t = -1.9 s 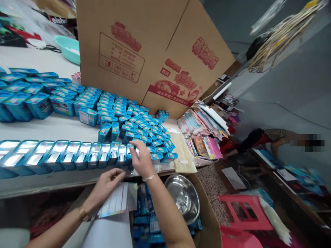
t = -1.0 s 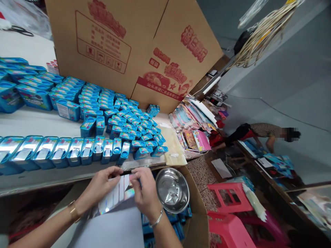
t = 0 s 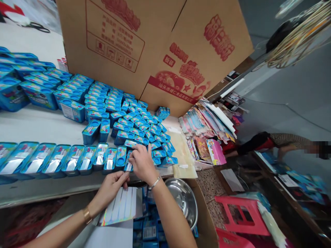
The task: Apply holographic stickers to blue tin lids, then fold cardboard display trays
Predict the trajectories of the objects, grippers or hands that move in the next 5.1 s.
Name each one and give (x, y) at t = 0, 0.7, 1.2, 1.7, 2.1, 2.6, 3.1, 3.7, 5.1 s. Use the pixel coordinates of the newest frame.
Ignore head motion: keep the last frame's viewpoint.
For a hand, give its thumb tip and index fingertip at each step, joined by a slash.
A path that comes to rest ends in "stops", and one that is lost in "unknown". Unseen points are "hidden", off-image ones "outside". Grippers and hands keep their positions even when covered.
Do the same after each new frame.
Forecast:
holographic sticker sheet: (119, 207) (119, 204) (106, 236) outside (106, 218) (106, 230) (114, 207) (115, 205) hidden
holographic sticker strip: hidden hidden (129, 229) (124, 240) (126, 213) (121, 177) (119, 164) (120, 160) hidden
left hand: (130, 172)/(128, 185) (130, 172)/(126, 187) (127, 206)/(128, 201) (122, 210)/(121, 205) (119, 194)/(120, 190) (120, 182)/(126, 192) (123, 169)/(125, 181) (122, 168)/(122, 186) unknown
right hand: (130, 159)/(130, 160) (131, 153)/(127, 146) (137, 216)/(134, 212) (137, 221)/(129, 219) (141, 207)/(134, 210) (124, 165)/(124, 169) (124, 154)/(123, 156) (122, 153)/(121, 152) unknown

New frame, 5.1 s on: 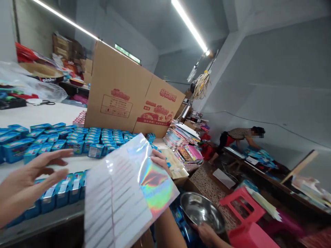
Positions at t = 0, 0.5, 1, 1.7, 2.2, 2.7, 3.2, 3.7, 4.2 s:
holographic sticker sheet: (127, 193) (115, 184) (121, 177) (112, 220) (108, 229) (106, 232) (108, 222) (108, 213) (96, 235)
right hand: (182, 198)/(176, 184) (153, 154)/(150, 147) (131, 178)/(134, 157) (125, 186)/(119, 187) (122, 187)/(115, 189) (122, 189)/(116, 192) (113, 204)/(114, 199) (121, 202)/(118, 204) (107, 232)/(110, 232)

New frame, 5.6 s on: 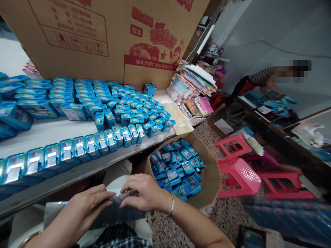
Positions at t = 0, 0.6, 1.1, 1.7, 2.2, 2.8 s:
holographic sticker sheet: (103, 210) (107, 205) (111, 200) (112, 201) (107, 200) (81, 217)
left hand: (112, 202)/(116, 202) (117, 196)/(114, 206) (93, 206)/(102, 189) (87, 212)/(96, 188) (78, 205)/(86, 196) (61, 214)/(69, 217)
right hand: (117, 210)/(122, 197) (126, 191)/(129, 190) (143, 176)/(140, 180) (145, 167)/(146, 173) (141, 167)/(144, 175) (113, 189)/(108, 174)

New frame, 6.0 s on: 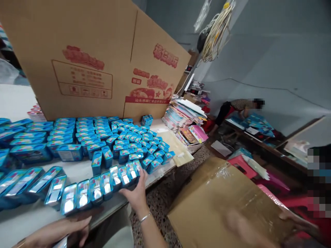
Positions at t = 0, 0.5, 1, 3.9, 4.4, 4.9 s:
holographic sticker sheet: hidden hidden (58, 243) (126, 210) (124, 206) (118, 207)
row of stickered blue tins: (120, 179) (115, 176) (109, 179) (71, 168) stops
right hand: (121, 190)/(141, 168) (107, 191)/(126, 170) (112, 189)/(133, 173) (156, 169)/(160, 153) (143, 168)/(151, 156) (147, 174)/(153, 159)

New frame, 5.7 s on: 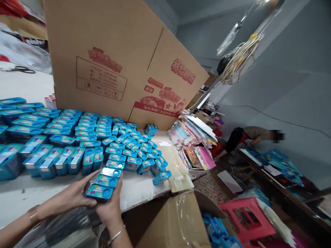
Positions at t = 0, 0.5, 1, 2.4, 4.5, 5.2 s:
holographic sticker sheet: (65, 229) (18, 174) outside stops
bunch of blue tins: (105, 183) (100, 185) (95, 187) (90, 192) hidden hidden

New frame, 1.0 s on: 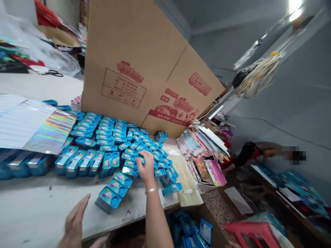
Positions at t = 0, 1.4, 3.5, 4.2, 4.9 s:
bunch of blue tins: (114, 192) (109, 197) hidden hidden outside
right hand: (138, 160)/(140, 155) (125, 161)/(127, 153) outside outside outside

